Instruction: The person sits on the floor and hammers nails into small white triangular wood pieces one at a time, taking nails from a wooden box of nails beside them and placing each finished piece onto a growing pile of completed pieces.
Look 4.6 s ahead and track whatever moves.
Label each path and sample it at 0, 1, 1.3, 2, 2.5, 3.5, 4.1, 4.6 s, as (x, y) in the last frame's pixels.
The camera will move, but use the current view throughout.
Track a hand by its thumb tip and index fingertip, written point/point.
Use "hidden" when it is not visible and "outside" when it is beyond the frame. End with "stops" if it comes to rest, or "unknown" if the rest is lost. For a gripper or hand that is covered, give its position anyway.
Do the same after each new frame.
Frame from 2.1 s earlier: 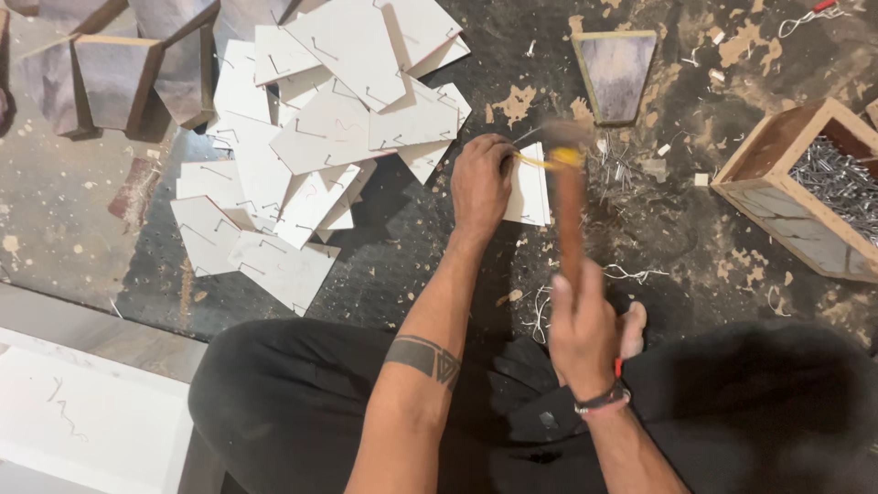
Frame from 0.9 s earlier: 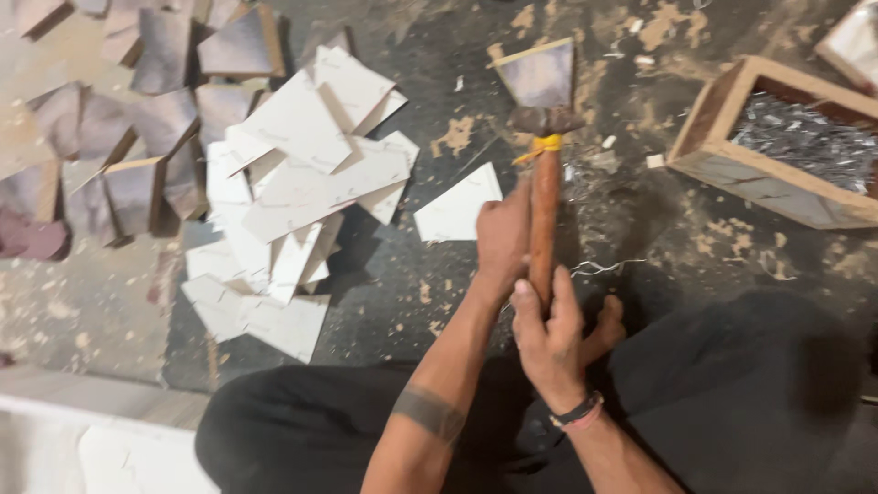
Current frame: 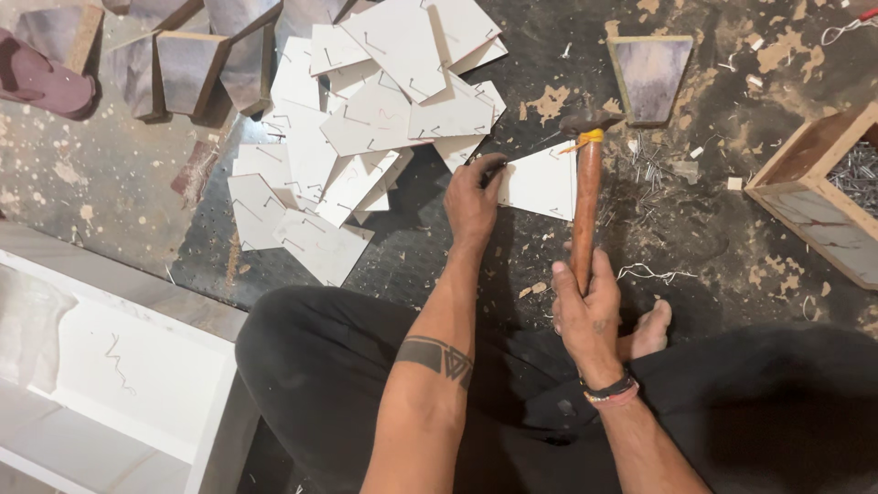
wooden-handled hammer: (586, 199) (573, 217) (559, 208) (599, 190) (629, 186) (608, 203) (699, 216) (702, 233)
white tapered wood piece: (540, 182) (535, 184) (537, 181) (543, 181) (543, 163) (388, 62) stops
white tapered wood piece: hidden hidden hidden hidden hidden (536, 174) (542, 160) (522, 163)
left hand: (501, 173)/(498, 158) (508, 171)/(497, 142) (507, 170)/(496, 141) (508, 209)/(499, 145) (515, 205)/(488, 167) (433, 122)/(353, 110) (499, 202)/(522, 166) (580, 223)/(578, 214)
right hand: (556, 266)/(562, 250) (563, 278)/(571, 254) (561, 279)/(571, 253) (581, 257)/(575, 244) (599, 252)/(590, 238) (592, 249)/(580, 241) (654, 257)/(644, 243) (653, 266)/(643, 249)

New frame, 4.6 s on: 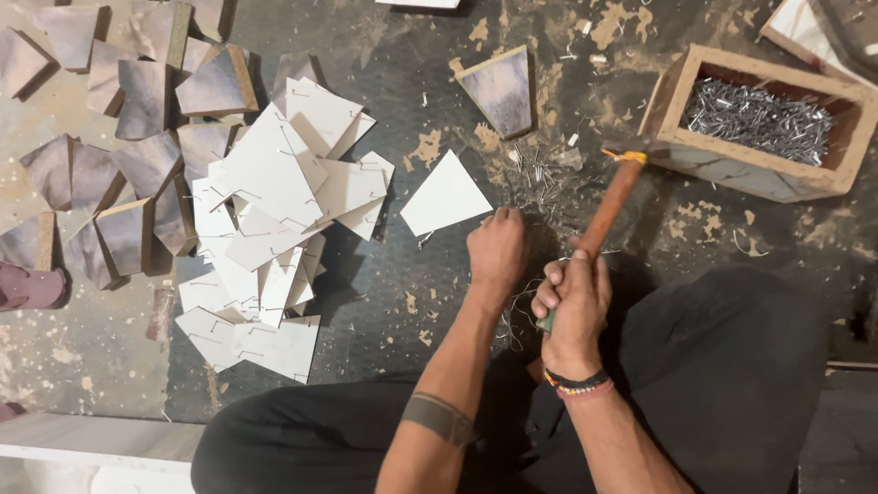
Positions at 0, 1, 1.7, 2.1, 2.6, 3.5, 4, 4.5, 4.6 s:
wooden-handled hammer: (610, 209) (527, 229) (524, 223) (559, 208) (548, 209) (526, 201) (515, 204) (507, 201) (513, 196)
white tapered wood piece: (446, 198) (452, 158) (450, 154) (450, 158) (448, 159) (451, 163) (496, 167) (464, 185) (464, 185)
left hand: (520, 230)/(514, 223) (457, 202)/(453, 191) (481, 188)/(478, 178) (483, 187)/(481, 179) (484, 184)/(482, 178) (477, 198)/(475, 184) (491, 206)/(487, 184) (525, 237)/(539, 218) (532, 224)/(547, 205)
right hand: (578, 254)/(568, 241) (529, 279)/(519, 272) (526, 278)/(520, 268) (544, 291)/(546, 261) (539, 289)/(540, 266) (521, 274)/(510, 256) (505, 283)/(492, 261) stops

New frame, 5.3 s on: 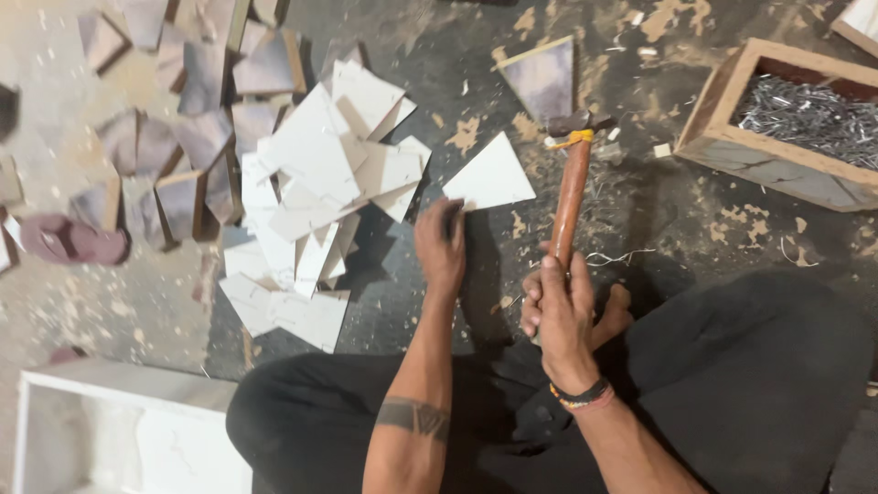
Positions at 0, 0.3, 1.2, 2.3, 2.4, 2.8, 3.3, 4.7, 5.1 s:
wooden-handled hammer: (571, 195) (568, 194) (527, 221) (528, 227) (533, 216) (548, 201) (567, 198) (578, 198) (581, 203)
white tapered wood piece: (492, 176) (487, 177) (481, 186) (487, 174) (482, 177) (495, 189) (499, 209) (469, 179) (471, 181)
left hand: (460, 212)/(456, 202) (473, 206)/(470, 198) (487, 201)/(481, 194) (487, 202)/(482, 195) (486, 204)/(481, 196) (474, 204)/(469, 195) (494, 218)/(472, 198) (504, 214)/(493, 186) (497, 171)/(494, 160)
right hand: (548, 260)/(538, 249) (554, 263)/(546, 250) (535, 293)/(551, 261) (534, 281)/(543, 258) (537, 280)/(542, 260) (538, 263)/(538, 259) (548, 260)/(541, 246) (554, 266)/(545, 257) (564, 264)/(556, 250)

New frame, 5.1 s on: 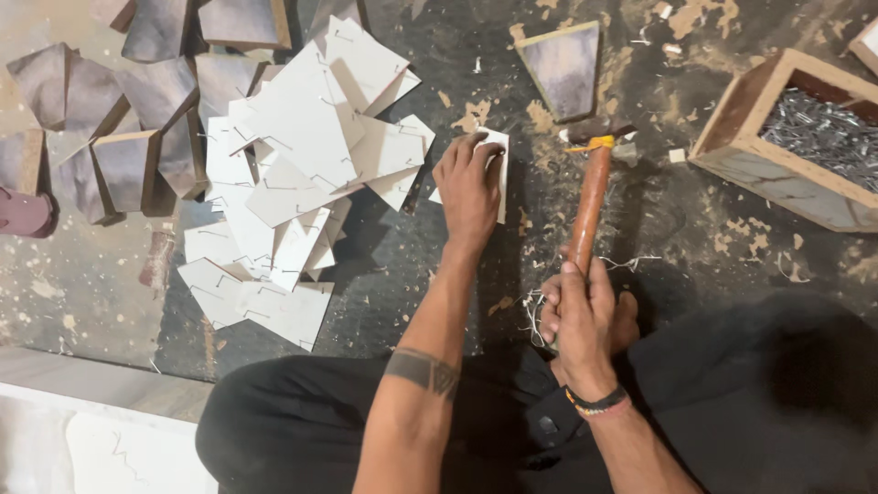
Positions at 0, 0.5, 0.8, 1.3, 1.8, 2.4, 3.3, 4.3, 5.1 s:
wooden-handled hammer: (590, 203) (575, 193) (540, 202) (538, 201) (546, 202) (603, 197) (546, 227) (547, 229) (565, 223)
left hand: (498, 160)/(496, 148) (506, 157)/(503, 148) (508, 155)/(505, 147) (507, 156)/(503, 144) (509, 154)/(506, 146) (582, 227)/(592, 205) (476, 196)/(469, 197) (502, 197)/(499, 188) (505, 198)/(503, 190)
right hand: (569, 266)/(558, 250) (560, 264)/(553, 247) (538, 263)/(549, 241) (539, 262)/(553, 234) (542, 267)/(546, 246) (561, 289)/(552, 264) (544, 269)/(527, 261) (549, 274)/(532, 265) (557, 320)/(565, 295)

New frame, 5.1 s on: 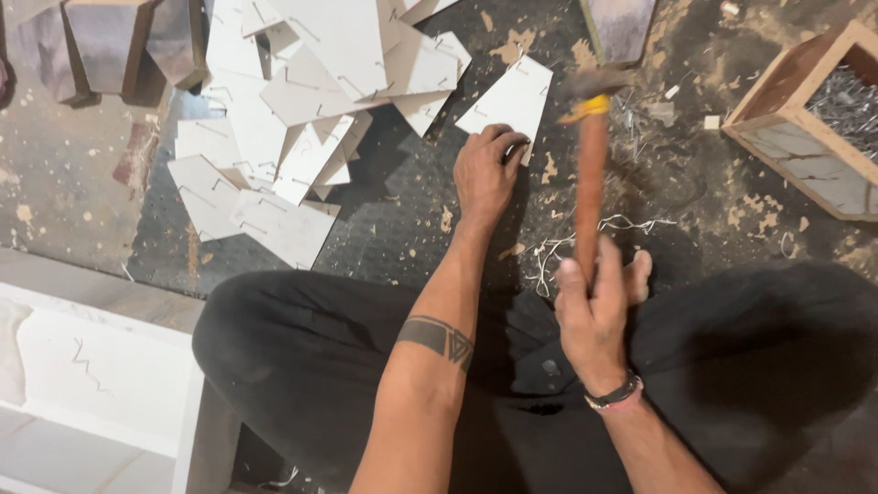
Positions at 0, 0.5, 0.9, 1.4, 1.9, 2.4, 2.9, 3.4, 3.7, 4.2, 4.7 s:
wooden-handled hammer: (590, 176) (595, 185) (588, 176) (584, 184) (519, 179) (512, 162) (519, 156) (538, 166) (545, 161) (550, 151) (489, 152)
white tapered wood piece: (512, 103) (512, 103) (513, 99) outside (322, 19) stops
left hand: (523, 147)/(522, 138) (525, 149)/(523, 142) (526, 139)/(523, 130) (392, 55)/(374, 42) (420, 84)/(387, 48) (502, 171)/(491, 147) (466, 106)/(399, 59) (559, 197)/(560, 124) (547, 206)/(536, 190) (528, 199)/(526, 176) (514, 211)/(508, 196)
right hand: (566, 272)/(576, 249) (564, 277)/(584, 245) (569, 259)/(576, 236) (564, 237)/(563, 237) (518, 238)/(538, 210) (509, 217)/(523, 196) (517, 206)/(532, 181) (538, 205)/(549, 193) (534, 211)/(556, 187) (554, 204)/(572, 176) (642, 140)/(652, 106)

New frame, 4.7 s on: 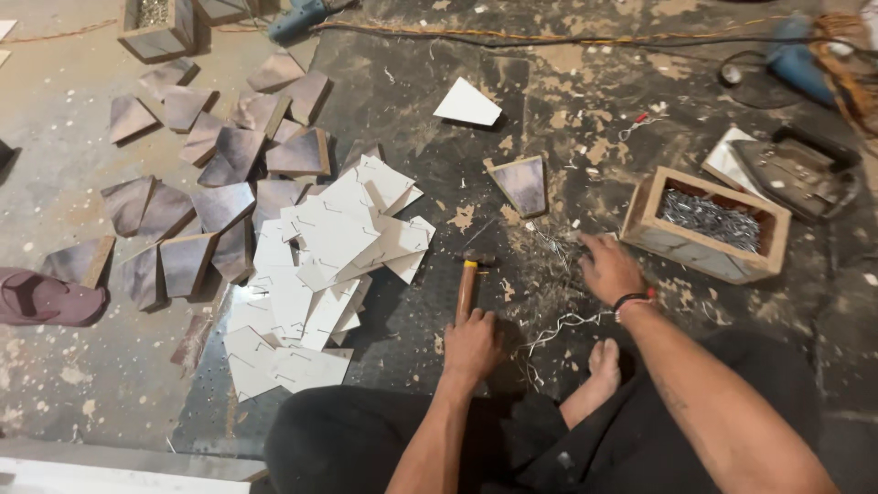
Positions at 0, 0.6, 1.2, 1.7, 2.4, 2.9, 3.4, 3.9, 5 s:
wooden-handled hammer: (466, 291) (461, 294) (468, 291) (469, 293) (468, 288) (470, 285) (474, 286) (473, 287) (495, 283)
bunch of loose nails: (560, 250) (562, 254) (563, 258) (553, 263) (543, 267) (551, 269) (551, 269) (559, 262) hidden
left hand: (498, 334)/(490, 322) (488, 330)/(490, 326) (495, 321)/(496, 316) (497, 323)/(494, 321) (491, 322)/(491, 317) (473, 331)/(473, 310) (480, 331)/(482, 314) (497, 358)/(496, 319) (505, 342)/(512, 313)
right hand: (578, 260)/(576, 235) (535, 251)/(526, 228) (577, 278)/(573, 244) (559, 274)/(555, 261) (543, 280)/(544, 260) (548, 281)/(549, 264) (549, 282)/(549, 272) (554, 256)/(549, 252) (563, 279)/(554, 248)

